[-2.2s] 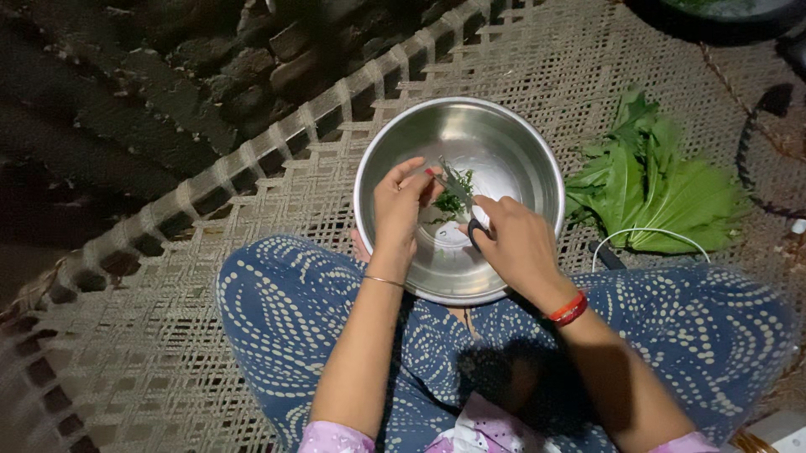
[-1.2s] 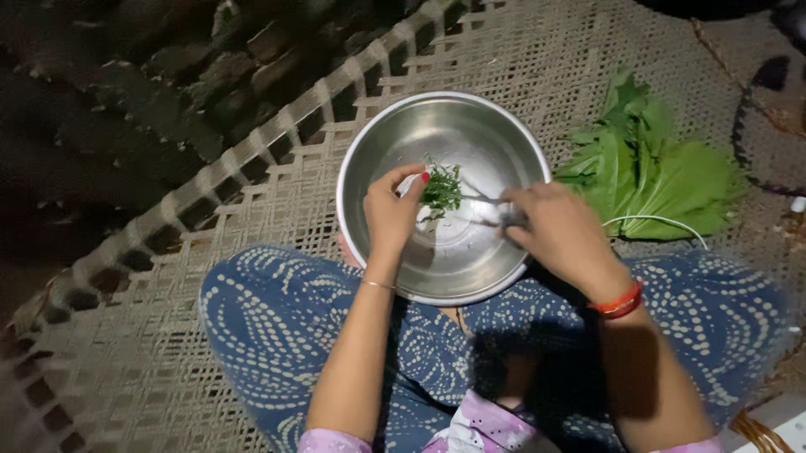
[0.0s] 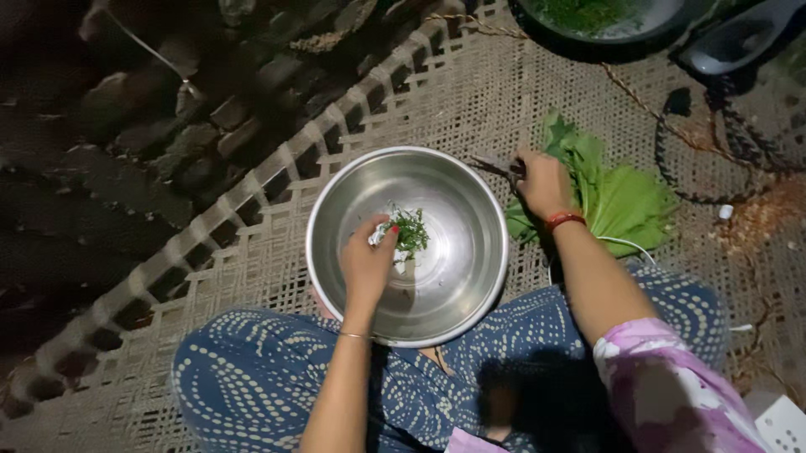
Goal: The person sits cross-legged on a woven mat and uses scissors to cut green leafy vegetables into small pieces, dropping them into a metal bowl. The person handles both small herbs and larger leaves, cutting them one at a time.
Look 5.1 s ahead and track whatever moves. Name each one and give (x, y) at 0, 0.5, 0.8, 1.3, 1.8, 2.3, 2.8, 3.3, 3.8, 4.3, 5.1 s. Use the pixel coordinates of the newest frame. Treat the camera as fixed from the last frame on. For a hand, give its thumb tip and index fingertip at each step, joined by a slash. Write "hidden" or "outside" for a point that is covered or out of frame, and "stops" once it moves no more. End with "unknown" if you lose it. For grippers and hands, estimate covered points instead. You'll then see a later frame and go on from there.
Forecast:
black-handled scissors: (508, 171) (526, 143) (460, 198) (448, 219) (424, 248) (415, 254) (415, 255) (415, 254) (409, 249) stops
small green leaf piece: hidden hidden (438, 239) (423, 246) (368, 232) (364, 228) (367, 228) (364, 224) stops
left hand: (393, 233)/(386, 220) (403, 224)/(403, 211) (430, 234)/(430, 219) (420, 237)/(423, 233) (384, 223)/(386, 216) (376, 221)/(378, 213) stops
right hand: (519, 179)/(518, 159) (506, 152)/(519, 138) (442, 224)/(446, 203) (432, 243)/(435, 219) (413, 268)/(416, 251) (403, 275)/(408, 257) (404, 274)/(408, 259) (405, 275)/(411, 263) (398, 278)/(411, 254) stops

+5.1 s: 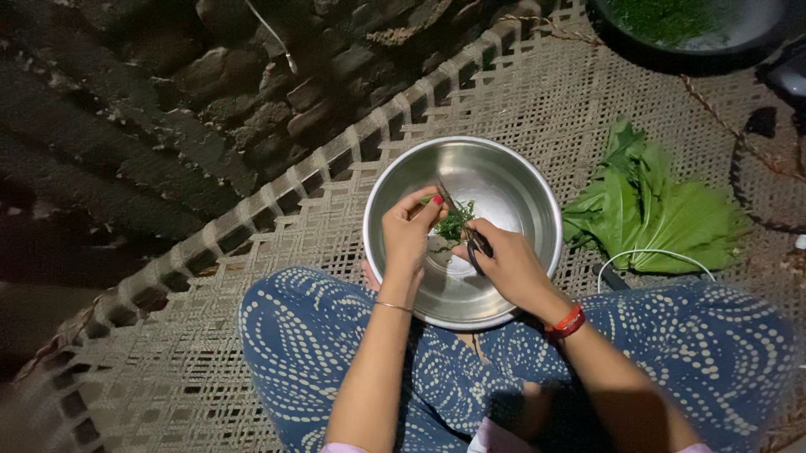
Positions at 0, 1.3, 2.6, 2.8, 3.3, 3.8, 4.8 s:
small green leaf piece: (428, 200) (428, 198) (428, 200) (430, 199) (430, 198) (434, 194) (445, 197)

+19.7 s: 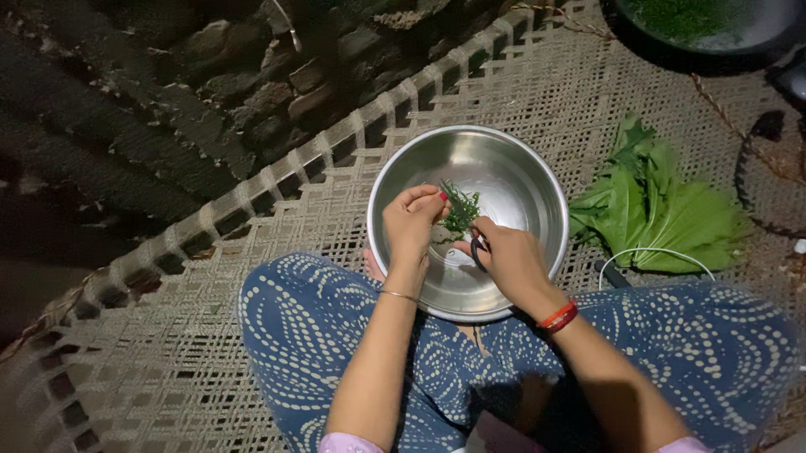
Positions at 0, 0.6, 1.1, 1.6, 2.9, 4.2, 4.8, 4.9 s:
black-handled scissors: (470, 225) (472, 230) (491, 232) hidden hidden (698, 99) (583, 164) (568, 170)
large dark green leaf: (631, 143) (631, 143) (631, 143) (631, 143) (631, 143) (652, 105) (521, 180) (513, 176)
left hand: (441, 197)/(436, 190) (436, 197)/(434, 186) (430, 210)/(435, 192) (446, 211)/(448, 204) (452, 197)/(453, 191) (527, 190)/(529, 180) (530, 214)/(514, 171) (532, 216)/(516, 172)
right hand: (456, 246)/(475, 228) (460, 249)/(480, 232) (501, 259)/(506, 232) (673, 295)/(680, 290) outside (675, 108)/(691, 92) (547, 186)/(553, 163) (528, 192)/(536, 170)

